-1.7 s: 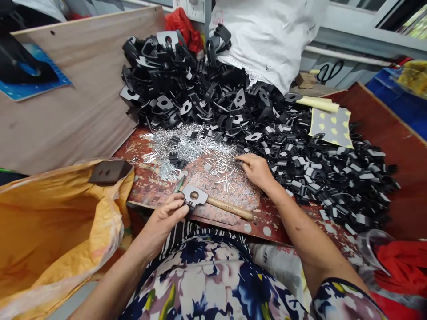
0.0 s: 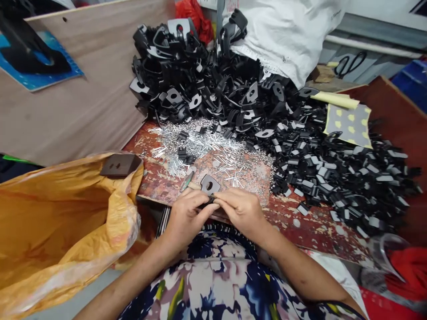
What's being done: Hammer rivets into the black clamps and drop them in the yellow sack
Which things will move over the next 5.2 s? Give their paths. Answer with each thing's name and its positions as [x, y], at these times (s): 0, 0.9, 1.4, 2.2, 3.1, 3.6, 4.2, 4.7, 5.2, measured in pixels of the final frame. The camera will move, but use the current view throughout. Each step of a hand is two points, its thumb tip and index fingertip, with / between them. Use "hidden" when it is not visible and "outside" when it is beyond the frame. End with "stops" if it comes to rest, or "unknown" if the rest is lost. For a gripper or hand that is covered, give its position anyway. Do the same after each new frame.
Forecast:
small wooden-handled hammer: [195, 186] [195, 186] [195, 186] [195, 186] [187, 198] [204, 195] [233, 204] stops
black plastic clamp: [209, 188] [215, 197] [209, 195] [178, 220] [173, 202] hidden hidden hidden hidden
black plastic clamp: [264, 134] [264, 134] [264, 134] [264, 134] [264, 134] [264, 134] [265, 135] [210, 207] [212, 208]
left hand: [216, 205]/[211, 212] [208, 204]/[204, 212] [203, 193]/[207, 199] [181, 225]/[172, 212] [166, 194]/[170, 207] unknown
right hand: [220, 198]/[211, 198] [245, 184]/[239, 184] [214, 201]/[213, 205] [198, 213]/[194, 211] [215, 207]/[198, 192] [212, 201]/[205, 193] [276, 137]/[266, 137] [255, 155]/[241, 149] [256, 140]/[249, 139]

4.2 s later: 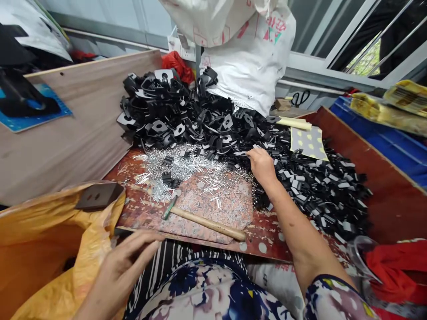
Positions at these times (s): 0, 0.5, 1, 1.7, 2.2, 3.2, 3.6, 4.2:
black plastic clamp: [243, 155] [195, 229] [197, 230] [203, 217] [198, 215] [194, 217] [184, 214] [179, 212]
small black plastic clip: hidden hidden [233, 159] [203, 223] hidden hidden hidden hidden
left hand: [155, 243]/[159, 240] [185, 216]/[188, 221] [191, 244]/[190, 248] [201, 223]/[205, 227] [196, 226]/[198, 230] [200, 233]/[189, 244] [179, 222]/[170, 234] [173, 212]/[176, 216]
right hand: [250, 157]/[242, 156] [234, 173]/[221, 169] [234, 160]/[228, 159] [209, 218]/[196, 213] [221, 206]/[216, 202] [211, 208]/[209, 209] [212, 190]/[211, 193] [182, 217]/[176, 223]

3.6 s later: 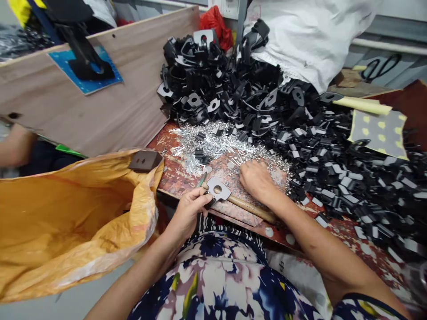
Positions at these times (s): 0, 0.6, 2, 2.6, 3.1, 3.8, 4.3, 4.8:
small wooden-handled hammer: [237, 202] [237, 202] [220, 202] [202, 199] [225, 189] [245, 183] stops
black plastic clamp: [217, 190] [213, 187] hidden [189, 199] hidden hidden hidden hidden
black plastic clamp: hidden hidden hidden hidden hidden [266, 126] [225, 197] [231, 194]
left hand: [213, 197]/[204, 205] [208, 186]/[210, 191] unknown
right hand: [243, 173]/[241, 176] [218, 193]/[211, 197] [230, 203]/[235, 199] [237, 211]/[223, 195] [232, 203]/[226, 194] [273, 125]/[269, 127] [241, 200]/[231, 199] [315, 193]/[308, 187]

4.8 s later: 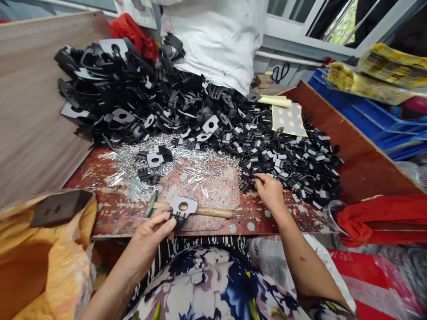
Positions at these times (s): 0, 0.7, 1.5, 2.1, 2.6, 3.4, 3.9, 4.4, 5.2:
black plastic clamp: [181, 209] [197, 211] [195, 207] [198, 210] [189, 203] [181, 199] [144, 216] [143, 248] [185, 239]
small black plastic clip: [254, 180] [198, 217] hidden hidden hidden hidden hidden hidden hidden
left hand: [178, 219]/[173, 229] [197, 217]/[202, 219] [194, 217]/[193, 225] [197, 217]/[195, 224] [199, 226]/[194, 229] [179, 204]/[169, 218] [139, 222]/[137, 229] [136, 262]/[133, 269] [183, 249]/[169, 267]
right hand: [260, 178]/[254, 175] [207, 209]/[195, 208] [224, 166]/[222, 167] [226, 168]/[228, 173] [202, 223]/[204, 213] [198, 206]/[191, 204] [207, 255]/[192, 268] [194, 249]/[190, 256] [206, 224]/[196, 225]

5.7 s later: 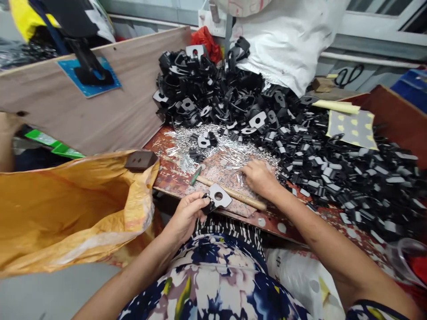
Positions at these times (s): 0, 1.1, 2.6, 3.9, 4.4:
small wooden-handled hammer: [232, 193] [232, 193] [210, 192] [223, 191] [223, 191]
black plastic clamp: [218, 197] [206, 193] [182, 193] hidden hidden
black plastic clamp: [206, 141] [206, 141] [206, 141] [202, 153] [203, 186]
left hand: [211, 201]/[207, 207] [201, 195]/[201, 202] [178, 187]/[181, 198] unknown
right hand: [248, 174]/[243, 176] [207, 206]/[200, 212] [228, 200]/[217, 187] [210, 161]/[211, 164] [295, 175]/[283, 167]

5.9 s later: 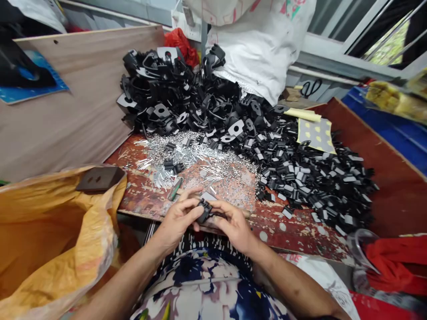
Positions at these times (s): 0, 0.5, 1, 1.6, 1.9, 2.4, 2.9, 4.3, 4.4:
black plastic clamp: [206, 206] [198, 199] [207, 203] [200, 209] [195, 206] [187, 205] [190, 203] [168, 254] [168, 254]
left hand: [207, 208]/[206, 217] [196, 210]/[194, 213] [210, 212]/[202, 224] [196, 218]/[189, 228] [189, 213]/[186, 222] [186, 203]/[188, 209] [186, 206]/[182, 214] [170, 235]/[173, 234] [171, 235]/[174, 234]
right hand: [214, 214]/[205, 206] [245, 165]/[241, 168] [212, 213]/[209, 213] [230, 190]/[228, 191] [234, 186]/[228, 187] [201, 211]/[185, 211] [179, 225]/[170, 233] [237, 237]/[237, 228] [237, 236]/[238, 228]

